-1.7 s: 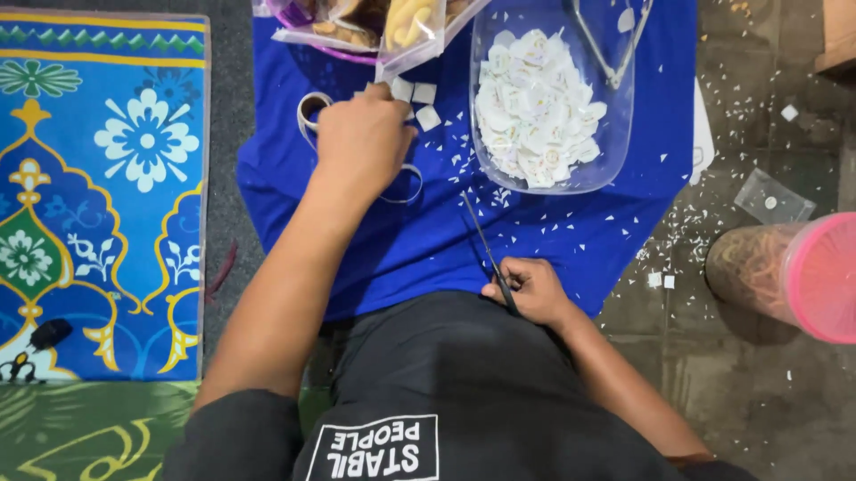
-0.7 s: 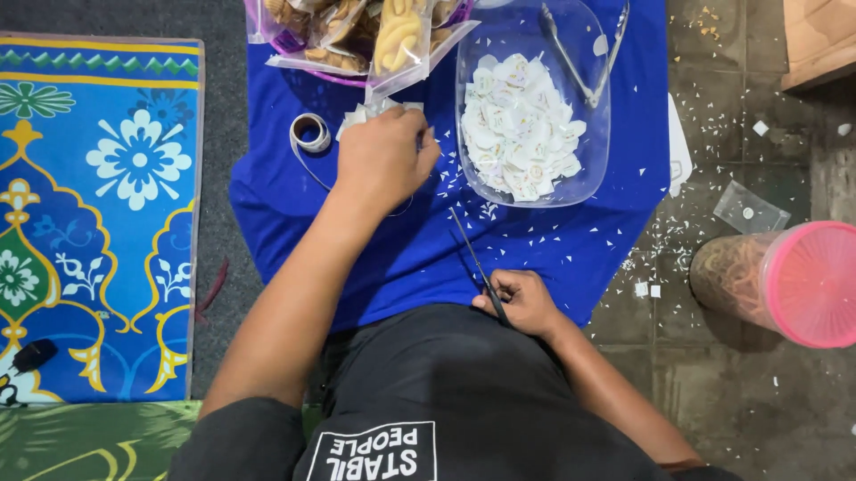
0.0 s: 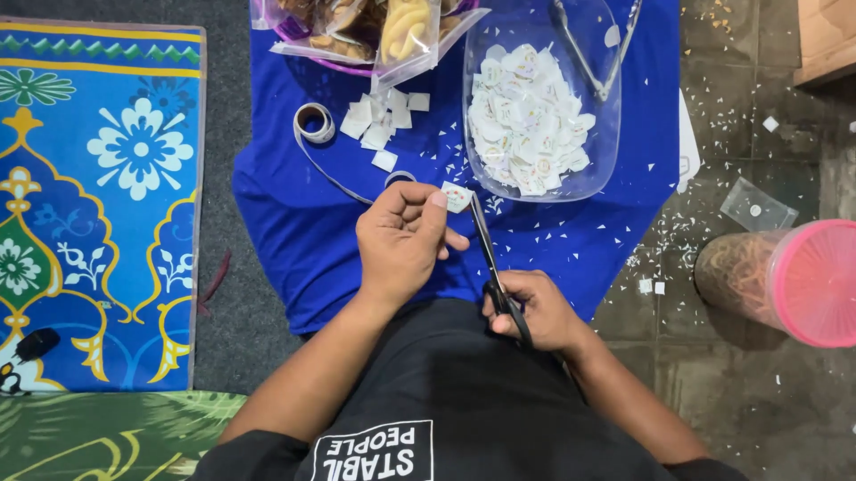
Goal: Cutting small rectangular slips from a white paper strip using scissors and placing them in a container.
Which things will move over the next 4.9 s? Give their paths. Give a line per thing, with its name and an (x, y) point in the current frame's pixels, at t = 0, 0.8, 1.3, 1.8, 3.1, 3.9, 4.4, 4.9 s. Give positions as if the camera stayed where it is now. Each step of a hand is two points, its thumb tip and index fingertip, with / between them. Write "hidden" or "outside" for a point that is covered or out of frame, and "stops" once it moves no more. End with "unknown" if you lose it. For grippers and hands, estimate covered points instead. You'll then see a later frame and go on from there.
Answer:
left hand: (439, 196)/(447, 199) (439, 199)/(445, 201) (434, 199)/(439, 198) (444, 200)/(442, 190) (452, 194)/(447, 171) (451, 195)/(446, 179) (453, 202)/(450, 169) (459, 201)/(450, 182)
right hand: (491, 333)/(489, 318) (484, 328)/(502, 318) (481, 324)/(500, 319) (479, 316)/(498, 317) (486, 319)/(499, 312) (483, 323)/(507, 314) (487, 324)/(508, 313) (488, 329)/(504, 315)

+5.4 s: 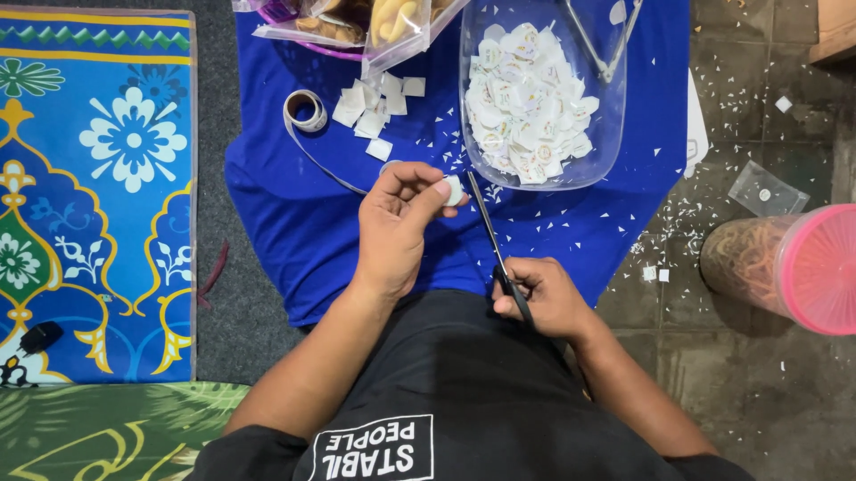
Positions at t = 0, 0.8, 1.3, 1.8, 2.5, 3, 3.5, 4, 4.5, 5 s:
small white paper slip with yellow print: hidden hidden hidden hidden hidden hidden (423, 149) (453, 180) (468, 202) (460, 193)
left hand: (447, 186)/(439, 174) (455, 190)/(452, 172) (457, 190)/(454, 172) (483, 124)/(485, 103) (395, 117)/(401, 111) (391, 116)/(405, 104) (413, 157)/(429, 137) (446, 185)/(444, 178) (468, 218)/(469, 179) (468, 202)/(466, 186)
right hand: (487, 313)/(508, 307) (492, 323)/(503, 309) (488, 322)/(506, 310) (484, 304)/(505, 307) (476, 288)/(504, 289) (477, 287)/(501, 288) (477, 285)/(502, 287) (480, 306)/(484, 290) (479, 312)/(501, 296) (484, 288)/(514, 279)

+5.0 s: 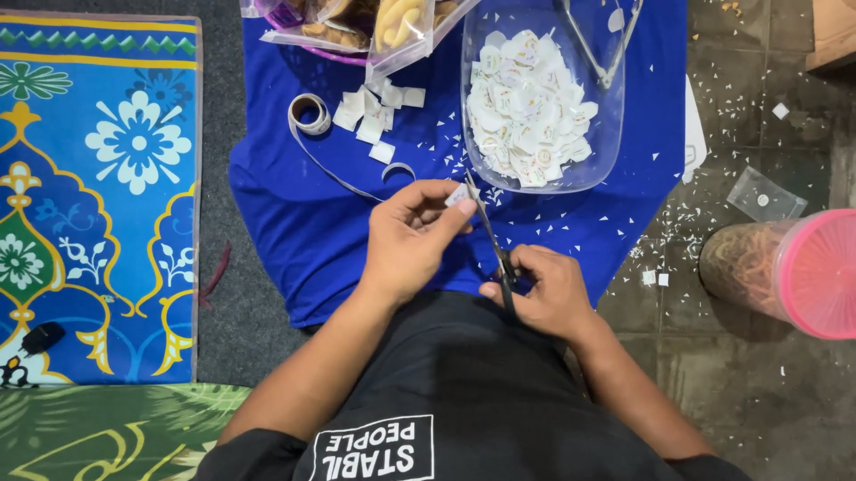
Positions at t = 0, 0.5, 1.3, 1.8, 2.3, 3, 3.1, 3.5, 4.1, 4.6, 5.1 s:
black-handled scissors: (498, 250) (503, 254) (502, 258) (501, 258) (496, 264) (500, 267) (500, 267) (501, 271) (496, 266) (496, 278) (496, 286)
small white paper slip with yellow print: (459, 196) (460, 192) (459, 194) (458, 194) (443, 194) (451, 198) (452, 198) (455, 205) (441, 200) (441, 219) (442, 233)
left hand: (467, 205)/(465, 190) (464, 195)/(468, 195) (467, 200)/(467, 203) (465, 201)/(465, 199) (453, 204)/(450, 199) (465, 207)/(463, 210) (467, 209)/(465, 212) (468, 213)/(465, 218) (449, 208)/(446, 199) (455, 233)/(456, 248) (457, 249)/(452, 259)
right hand: (483, 291)/(512, 282) (488, 309)/(514, 298) (495, 320)/(507, 309) (492, 317)/(511, 311) (491, 321)/(510, 311) (501, 327)/(499, 312) (500, 329)/(500, 313) (496, 332)/(509, 314) (489, 327)/(516, 314) (505, 348)/(500, 324) (512, 354)/(507, 328)

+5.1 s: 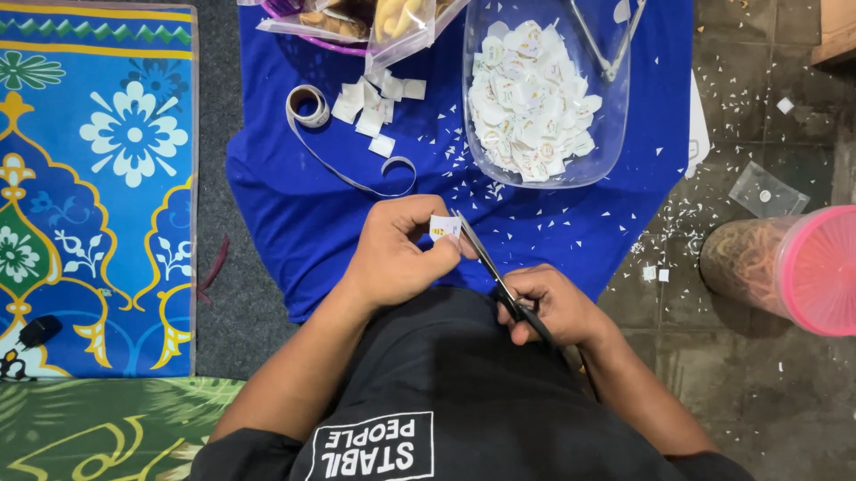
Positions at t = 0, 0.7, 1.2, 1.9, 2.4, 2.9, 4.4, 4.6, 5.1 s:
black-handled scissors: (499, 281) (500, 284) (522, 249) (610, 226) (522, 245) (510, 270) (506, 261) stops
small white paper slip with yellow print: (445, 227) (445, 228) (458, 227) (499, 249) (476, 219) (467, 218) hidden hidden hidden
left hand: (460, 243)/(455, 253) (460, 245)/(453, 255) (464, 243)/(466, 250) (489, 263)/(491, 259) (467, 218)/(466, 210) (462, 214)/(459, 209) (441, 99)/(445, 83) (369, 109)/(370, 100) (366, 118)/(364, 122)
right hand: (514, 350)/(510, 324) (513, 353)/(516, 323) (503, 309)/(514, 296) (508, 252)/(527, 250) (491, 318)/(501, 275) (514, 343)/(517, 317) (498, 295)/(513, 297) stops

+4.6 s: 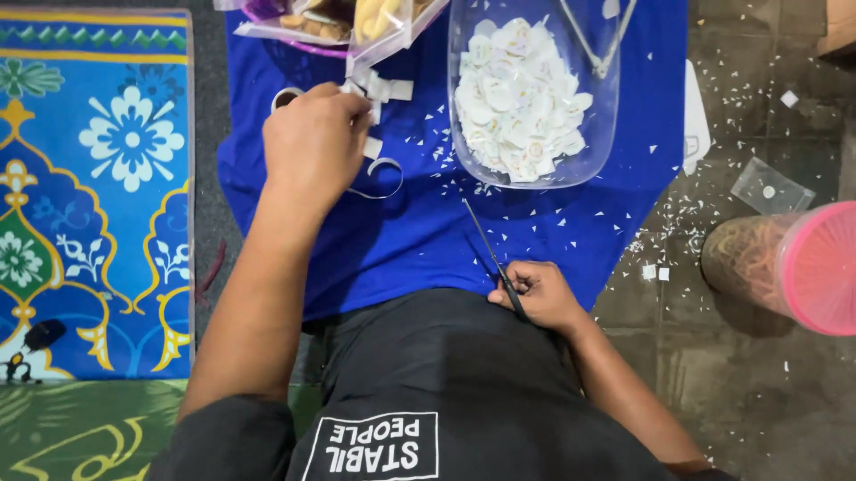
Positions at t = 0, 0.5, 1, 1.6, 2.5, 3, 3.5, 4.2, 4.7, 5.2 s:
black-handled scissors: (499, 267) (497, 268) (498, 265) (498, 264) (585, 191) (559, 225) (554, 207) (592, 204) (582, 204) (493, 264)
small white paper slip: hidden hidden hidden (396, 131) (466, 237) (477, 237) (481, 260) (501, 246) (482, 235) (452, 207)
small white square paper slip: hidden hidden hidden hidden hidden (462, 242) (463, 260) (412, 108) (403, 94) (403, 94)
left hand: (360, 119)/(361, 110) (358, 127)/(357, 131) (374, 131)/(385, 116) (390, 142)/(392, 133) (472, 247)/(477, 240) (469, 253)/(475, 254) (456, 271)/(470, 280) (419, 171)/(403, 119) (478, 242)/(478, 233) (450, 209)/(452, 210)
right hand: (491, 298)/(514, 299) (491, 298)/(513, 299) (490, 298)/(510, 298) (489, 301)/(508, 300) (479, 245)/(504, 237) (481, 256)/(500, 247) (482, 272)/(497, 260) (506, 249)/(522, 244) (502, 254)/(514, 250) (489, 346)/(501, 317)

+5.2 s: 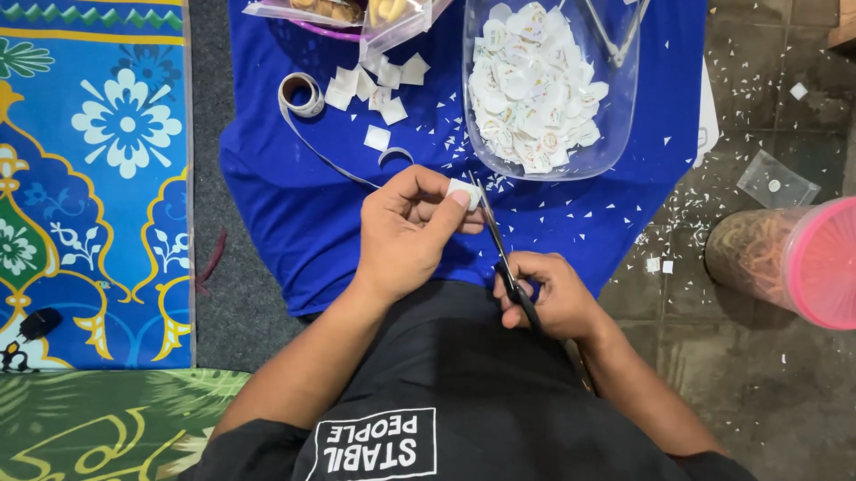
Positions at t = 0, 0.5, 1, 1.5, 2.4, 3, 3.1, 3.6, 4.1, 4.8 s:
left hand: (461, 195)/(463, 196) (461, 180)/(462, 173) (463, 193)/(461, 196) (464, 194)/(459, 201) (458, 191)/(453, 180) (455, 181)/(450, 159) (452, 180)/(448, 159) (449, 181)/(445, 161) (450, 185)/(449, 167) (452, 197)/(441, 180)
right hand: (496, 338)/(508, 308) (495, 316)/(503, 299) (491, 318)/(501, 298) (491, 317)/(504, 304) (495, 307)/(503, 298) (487, 314)/(494, 299) (488, 314)/(492, 299) (479, 316)/(506, 302) (484, 302)/(498, 299) (488, 310)/(512, 293)

